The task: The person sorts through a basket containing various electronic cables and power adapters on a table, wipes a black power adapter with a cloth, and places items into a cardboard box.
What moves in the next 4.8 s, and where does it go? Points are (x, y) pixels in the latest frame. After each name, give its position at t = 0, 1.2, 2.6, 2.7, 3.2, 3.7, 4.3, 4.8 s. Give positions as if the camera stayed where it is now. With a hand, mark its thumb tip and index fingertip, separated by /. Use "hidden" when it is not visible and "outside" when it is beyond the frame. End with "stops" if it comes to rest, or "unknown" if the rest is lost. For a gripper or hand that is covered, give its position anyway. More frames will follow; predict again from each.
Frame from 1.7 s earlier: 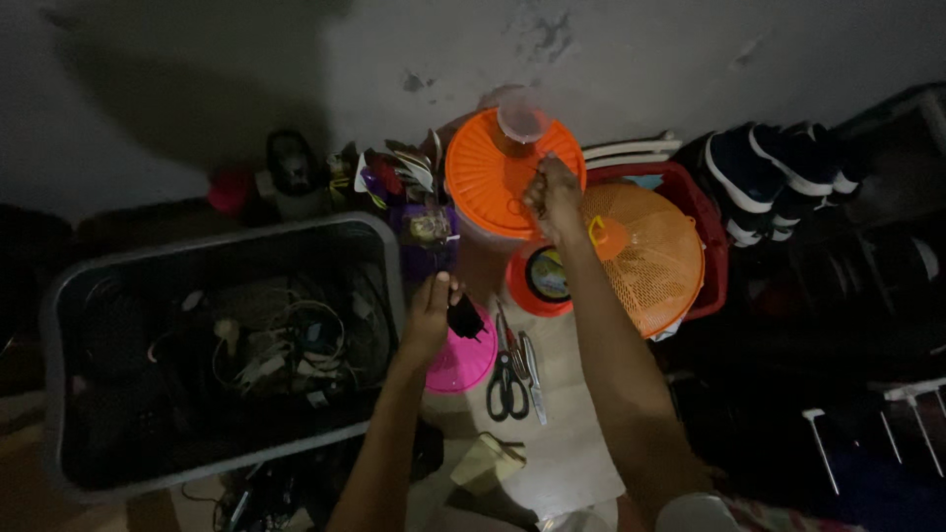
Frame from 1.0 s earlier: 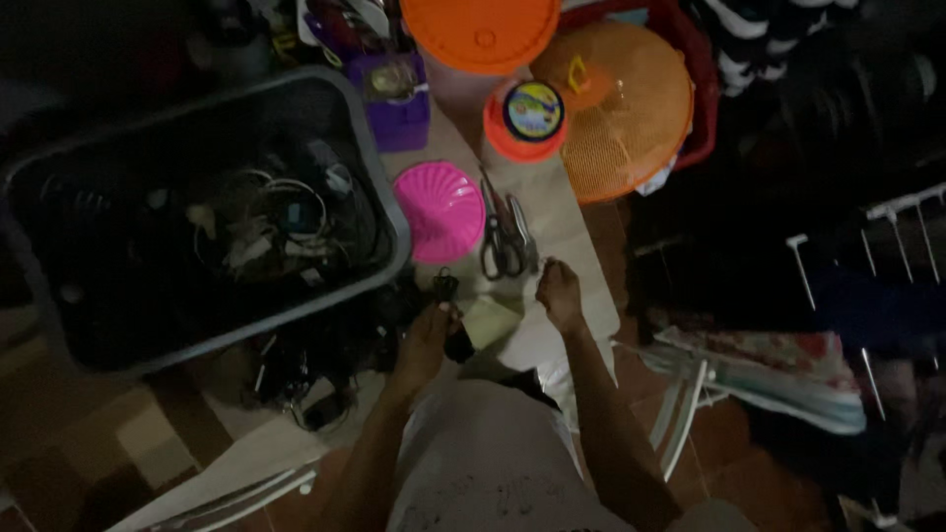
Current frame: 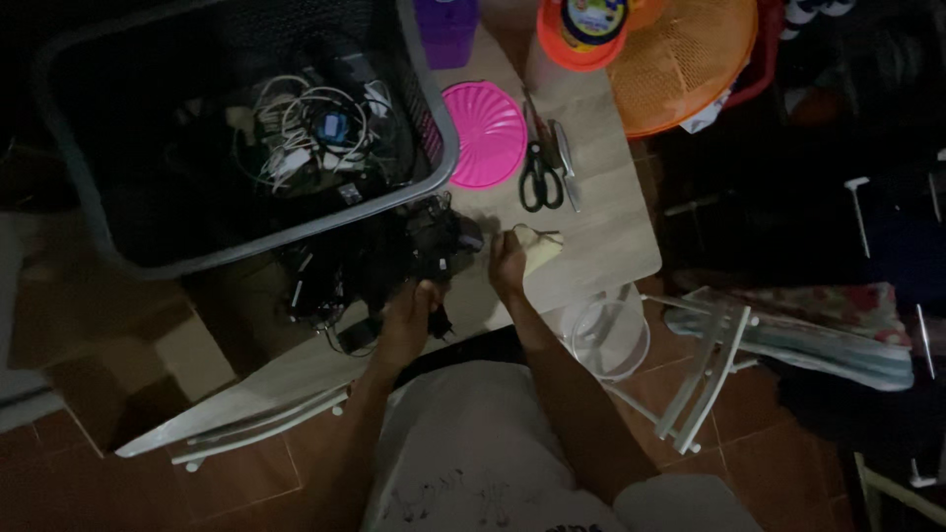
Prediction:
black power adapter with cable: (439, 319) (413, 295) (448, 271) (445, 272) (449, 223) (462, 197) (518, 99) (519, 119)
round pink plastic lid: (480, 134) (486, 157) (489, 214) (487, 215) (496, 211) (503, 212) (502, 204) (502, 204)
left hand: (425, 283)/(431, 302) (394, 262)/(414, 282) (435, 235)/(439, 244) (431, 236)/(437, 248) (453, 232)/(452, 235) (463, 204)/(462, 207) (513, 75)/(511, 97) (506, 84)/(496, 86)
right hand: (499, 231)/(500, 235) (457, 133)/(464, 132) (487, 187)/(480, 184) (496, 188)/(488, 184) (494, 216)/(499, 191) (492, 189)/(501, 165) outside outside

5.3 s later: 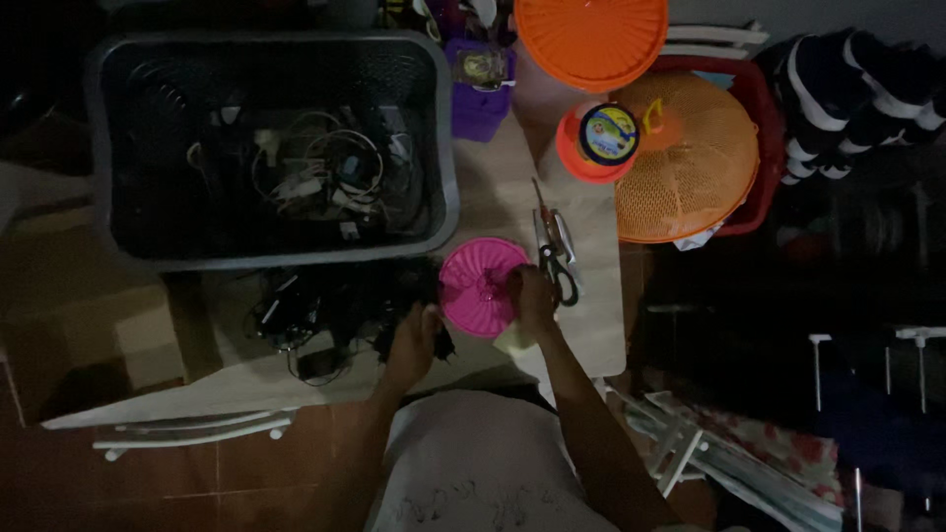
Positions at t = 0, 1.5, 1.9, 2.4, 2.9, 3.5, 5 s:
black power adapter with cable: (442, 340) (412, 354) (405, 358) (404, 358) (409, 358) (410, 360) (433, 345)
bunch of rubber bands: (494, 284) (473, 293) (455, 294) stops
left hand: (430, 307)/(433, 324) (407, 321)/(411, 338) (402, 328)/(407, 341) (397, 328)/(402, 338) (408, 325)/(410, 339) (409, 327)/(414, 340) (426, 314)/(441, 324)
right hand: (513, 274)/(513, 272) (499, 295)/(498, 283) (463, 291)/(465, 293) (467, 297)/(472, 295) (497, 304)/(500, 297) (507, 288)/(509, 281) (483, 320)/(473, 329)

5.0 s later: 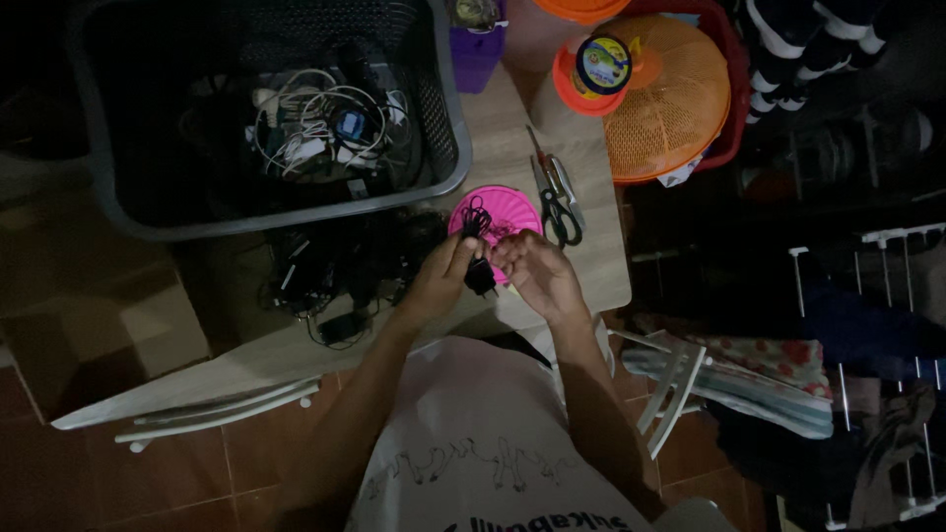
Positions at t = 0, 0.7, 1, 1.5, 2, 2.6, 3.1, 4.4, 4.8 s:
black power adapter with cable: (479, 272) (470, 265) (479, 278) (435, 312) (454, 255) (450, 251) (455, 291) (459, 288) (441, 276)
left hand: (471, 240)/(482, 253) (462, 279)/(446, 277) (467, 295)/(458, 276) (433, 268)/(443, 287) (443, 266)/(442, 262) (440, 271)/(438, 272) (442, 252)/(451, 276) (469, 292)/(469, 281) (434, 241)/(442, 258)
right hand: (529, 240)/(519, 249) (484, 288)/(489, 228) (462, 305)/(458, 267) (494, 288)/(493, 307) (485, 278)/(472, 219) (462, 317)/(439, 312) (523, 276)/(504, 237) (478, 286)/(469, 242) (488, 301)/(474, 295)

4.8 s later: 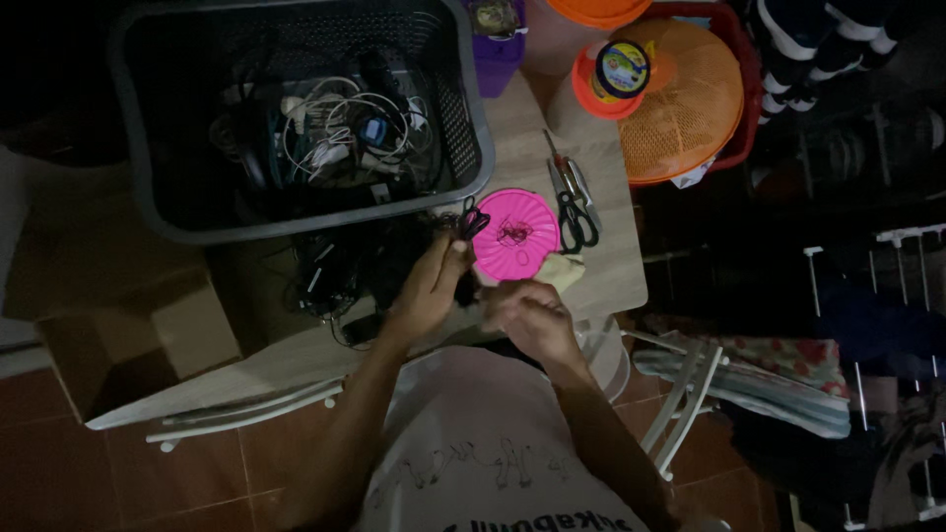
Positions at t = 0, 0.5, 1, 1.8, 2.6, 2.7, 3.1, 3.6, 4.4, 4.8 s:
black power adapter with cable: (466, 278) (498, 280) (461, 288) (490, 254) (498, 248) (496, 247) (501, 260) (501, 264) (445, 287) (386, 335)
left hand: (459, 243)/(465, 261) (492, 292)/(490, 284) (467, 266)/(468, 265) (478, 265)/(474, 282) (484, 265)/(489, 270) (481, 263)/(487, 271) (480, 275)/(482, 265) (487, 285)/(485, 263) (405, 267)/(411, 255) (347, 309)/(360, 288)
right hand: (511, 303)/(499, 297) (511, 283)/(501, 240) (499, 315)/(486, 307) (489, 319)/(482, 306) (573, 269)/(526, 265) (570, 267)/(510, 256) (543, 257)/(497, 252) (514, 238)/(506, 240) (462, 297)/(443, 268) (377, 313)/(367, 298)

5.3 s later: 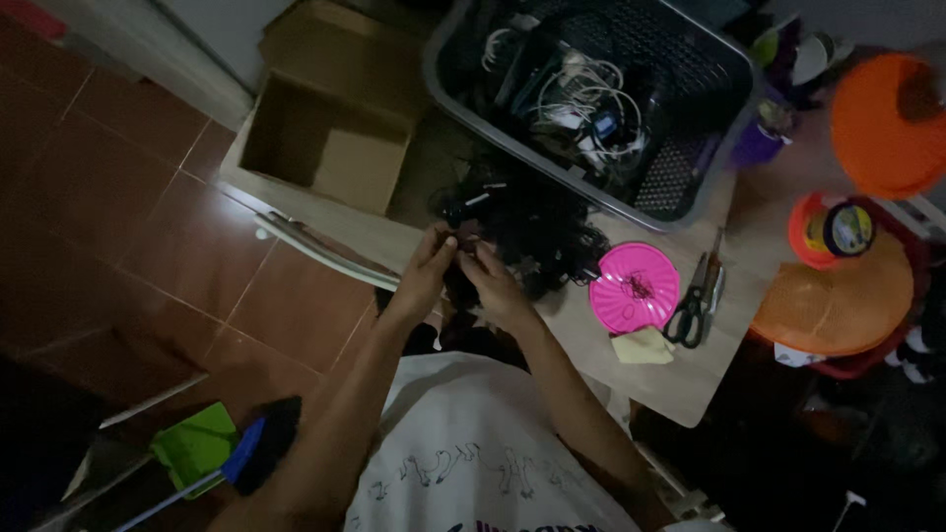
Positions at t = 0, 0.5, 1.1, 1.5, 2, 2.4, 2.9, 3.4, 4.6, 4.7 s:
black power adapter with cable: (463, 281) (372, 198) (332, 162) (316, 162) (311, 163) (312, 173) stops
brown cardboard box: (337, 111) (337, 111) (337, 111) (345, 107) (348, 108) (352, 107) (361, 106) (362, 119) (362, 149) (363, 152)
left hand: (452, 239)/(462, 229) (354, 162)/(359, 165) (266, 125)/(253, 102) (261, 129)/(266, 115) (262, 132)/(268, 117) (270, 144)/(275, 113) (282, 133)/(274, 109) (363, 246)/(370, 207) (383, 281)/(392, 260) (377, 279)/(386, 261)
right hand: (463, 255)/(453, 242) (368, 215)/(383, 186) (335, 168)/(346, 156) (324, 169)/(338, 147) (324, 173)/(340, 144) (368, 180)/(377, 155) (407, 203)/(437, 190) (388, 250)/(416, 224) (448, 181)/(449, 182) (450, 160)/(446, 161)

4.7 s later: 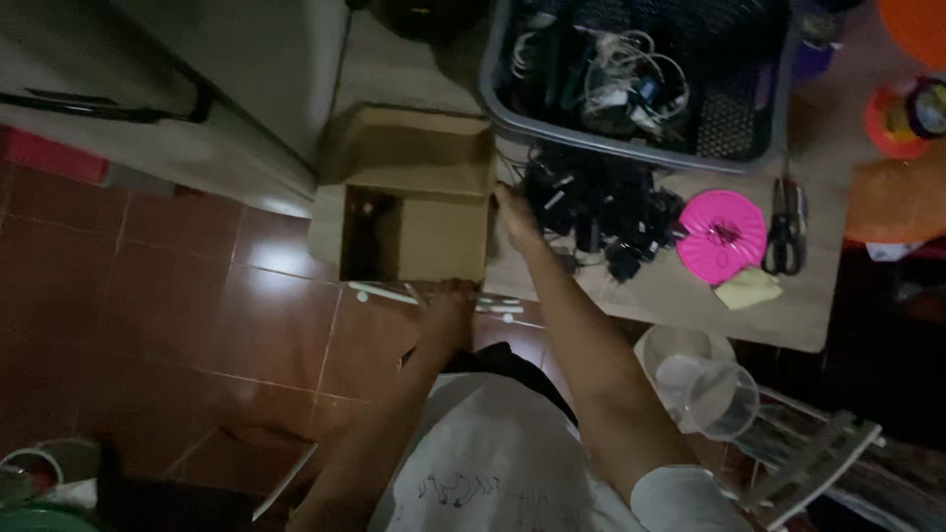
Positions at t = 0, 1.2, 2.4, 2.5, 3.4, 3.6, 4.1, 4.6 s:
black power adapter with cable: (364, 247) (364, 247) (364, 247) (364, 247) (364, 247) (364, 247) (364, 247) (492, 224)
brown cardboard box: (414, 199) (422, 177) (396, 251) (394, 248) (413, 252) (419, 267) (430, 274) (431, 262)
left hand: (464, 315)/(466, 295) (364, 162)/(344, 171) (325, 306)/(327, 303) (352, 314)/(354, 307) (311, 272)/(296, 259) (355, 300)/(344, 283) (458, 252)/(452, 234) (493, 235)/(483, 205)
right hand: (495, 181)/(488, 184) (482, 193)/(509, 173) (497, 213)/(497, 209) (470, 177)/(469, 175) (478, 254)/(486, 252) (485, 254)/(489, 250) (502, 250)/(512, 239) (496, 262)/(506, 242)

